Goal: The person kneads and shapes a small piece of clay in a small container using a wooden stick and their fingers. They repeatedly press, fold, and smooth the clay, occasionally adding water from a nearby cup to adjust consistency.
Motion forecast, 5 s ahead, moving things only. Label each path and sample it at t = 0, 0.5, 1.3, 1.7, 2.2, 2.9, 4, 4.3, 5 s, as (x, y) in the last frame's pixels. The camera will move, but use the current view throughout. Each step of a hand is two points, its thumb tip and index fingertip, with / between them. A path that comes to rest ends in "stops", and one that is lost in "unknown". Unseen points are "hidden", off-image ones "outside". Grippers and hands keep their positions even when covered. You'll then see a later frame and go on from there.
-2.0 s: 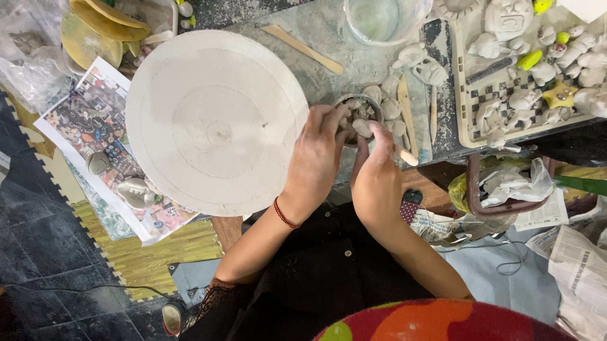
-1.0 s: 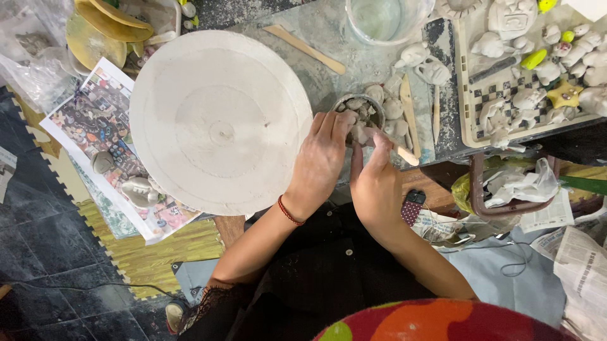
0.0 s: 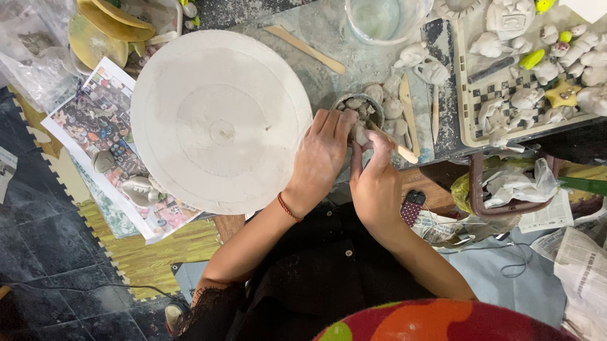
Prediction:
small gray clay lump: (359, 133) (359, 139) (364, 131) (385, 150) (366, 115) hidden hidden (350, 122) (357, 131)
left hand: (344, 142)/(351, 109) (357, 133)/(357, 122) (357, 118)/(359, 109) (356, 125)/(352, 105) (350, 123)/(352, 100) (367, 118)/(368, 113) (353, 105)/(354, 121) (354, 124)/(339, 119) (355, 140)/(352, 124)
right hand: (356, 146)/(373, 132) (354, 154)/(369, 131) (360, 138)/(376, 124) (391, 160)/(405, 147) (370, 114)/(375, 109) (369, 104)/(369, 113) (366, 108)/(366, 116) (357, 116)/(364, 108) (361, 137)/(358, 122)

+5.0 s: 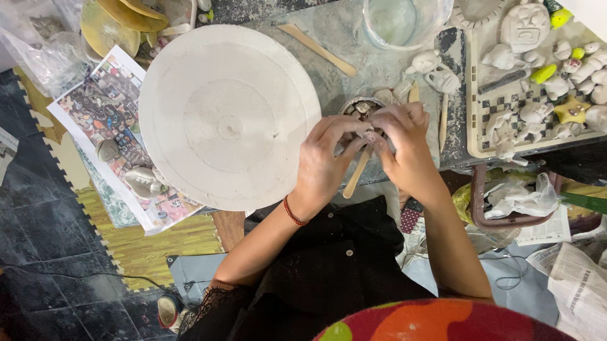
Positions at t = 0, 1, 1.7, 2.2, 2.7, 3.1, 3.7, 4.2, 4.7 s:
clear plastic water cup: (405, 18) (405, 18) (405, 18) (405, 18) (405, 18) (415, 10) (455, 122) (418, 139) (414, 135)
left hand: (365, 141)/(364, 124) (360, 141)/(362, 124) (275, 152)/(266, 143) (348, 148)/(347, 137) (363, 136)/(363, 122) (364, 144)/(387, 124) (353, 166)/(375, 106) (339, 114)/(355, 105) (337, 119)/(361, 107)
right hand: (371, 138)/(369, 123) (372, 127)/(376, 119) (361, 140)/(369, 134) (375, 137)/(376, 129) (380, 128)/(386, 115) (369, 55)/outside (417, 165)/(470, 79) (402, 185)/(438, 96) (401, 179)/(434, 93)

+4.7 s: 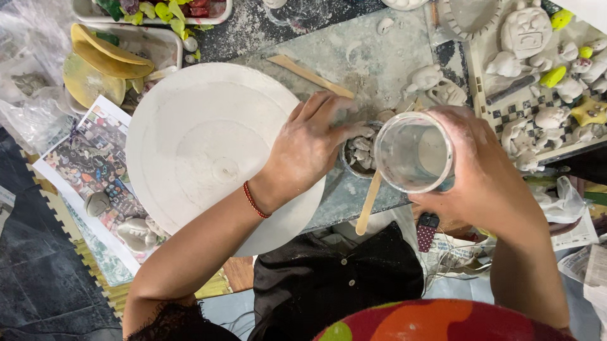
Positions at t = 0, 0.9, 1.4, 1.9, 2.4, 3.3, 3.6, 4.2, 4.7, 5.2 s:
clear plastic water cup: (415, 152) (439, 152) (406, 36) (400, 32) stops
wooden stirring stick: (369, 201) (369, 201) (369, 201) (369, 201) (428, 182) (424, 189) (398, 186) (407, 181) (385, 180) (401, 202)
left hand: (334, 143)/(358, 129) (335, 150)/(360, 114) (349, 191)/(354, 131) (359, 188)/(374, 117) (362, 186)/(373, 116) stops
right hand: (407, 199)/(432, 110) (419, 208)/(447, 108) (368, 90)/(453, 5) (423, 178)/(432, 151) (419, 181)/(421, 172) (408, 184)/(411, 177) (392, 185)/(395, 177) (397, 173)/(404, 168) (373, 174)/(381, 168) (387, 199)/(388, 192)

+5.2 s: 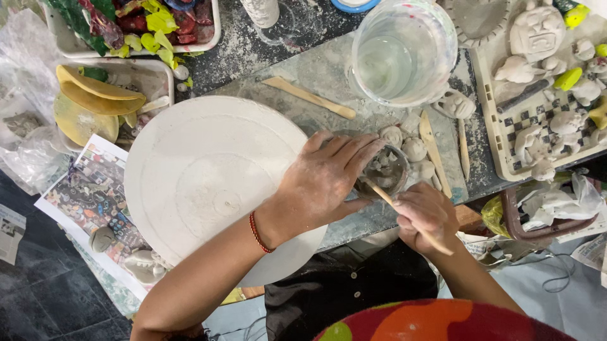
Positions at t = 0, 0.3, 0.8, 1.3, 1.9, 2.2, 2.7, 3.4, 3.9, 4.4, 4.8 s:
wooden stirring stick: (410, 217) (392, 220) (392, 207) (408, 212) (387, 213) (382, 201) (417, 195) (379, 197) (388, 194) (397, 191) (373, 177)
right hand: (395, 214)/(395, 207) (372, 223)/(384, 210) (374, 207)/(382, 201) (394, 202)/(399, 196) (368, 203)/(376, 197) (371, 191)/(377, 194) (509, 214)/(476, 232) (431, 223)/(422, 232) (414, 223)/(408, 227) (479, 235)/(453, 243) (446, 206)/(415, 219)

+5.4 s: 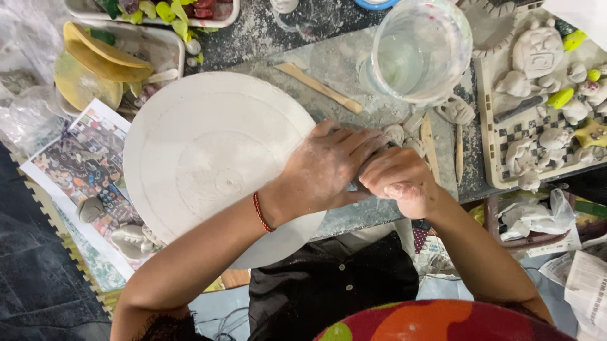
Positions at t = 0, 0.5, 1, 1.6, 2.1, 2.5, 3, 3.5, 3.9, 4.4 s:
wooden stirring stick: (395, 167) (409, 168) (403, 167) (401, 165) (401, 163) (400, 164) (409, 177) (407, 184) (405, 190) (410, 189)
left hand: (368, 199)/(381, 137) (371, 203)/(381, 136) (366, 203)/(382, 133) (368, 206)/(379, 140) (373, 209)/(382, 134) (374, 212)/(378, 135) (374, 212)/(380, 137) (369, 211)/(385, 139) (375, 211)/(390, 140) (369, 207)/(384, 138)
right hand: (406, 185)/(404, 192) (482, 206)/(461, 218) (457, 202)/(443, 212) (439, 182)/(432, 197) (466, 178)/(447, 195) (448, 191)/(434, 205) (465, 223)/(451, 228) (414, 199)/(409, 205) (509, 241)/(460, 241) (512, 225)/(461, 232)

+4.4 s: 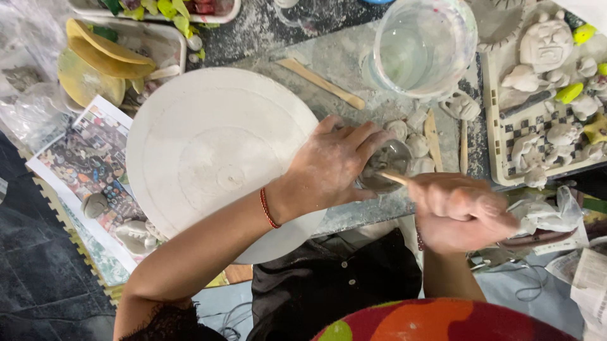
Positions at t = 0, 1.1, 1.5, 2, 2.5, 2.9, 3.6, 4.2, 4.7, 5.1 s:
wooden stirring stick: (411, 184) (415, 190) (408, 176) (400, 173) (397, 183) (429, 172) (451, 164) stops
small round container of clay: (385, 166) (385, 168) (384, 170) (381, 167) (383, 167) (382, 167) (384, 161) (384, 160) (377, 157) (371, 162)
left hand: (370, 202)/(384, 133) (374, 205)/(385, 135) (374, 205)/(383, 135) (369, 203)/(381, 134) (368, 204)/(382, 134) (378, 205)/(374, 133) (376, 196)/(382, 127) (379, 195)/(390, 128) (376, 187)/(374, 125) (379, 190)/(369, 132)
right hand: (512, 218)/(462, 226) (482, 237)/(458, 241) (470, 221)/(442, 224) (457, 229)/(429, 234) (455, 218)/(432, 229) (508, 178)/(443, 178) (426, 165)/(440, 136) (426, 174)/(435, 146) (414, 161)/(437, 140) (389, 158)/(404, 130)

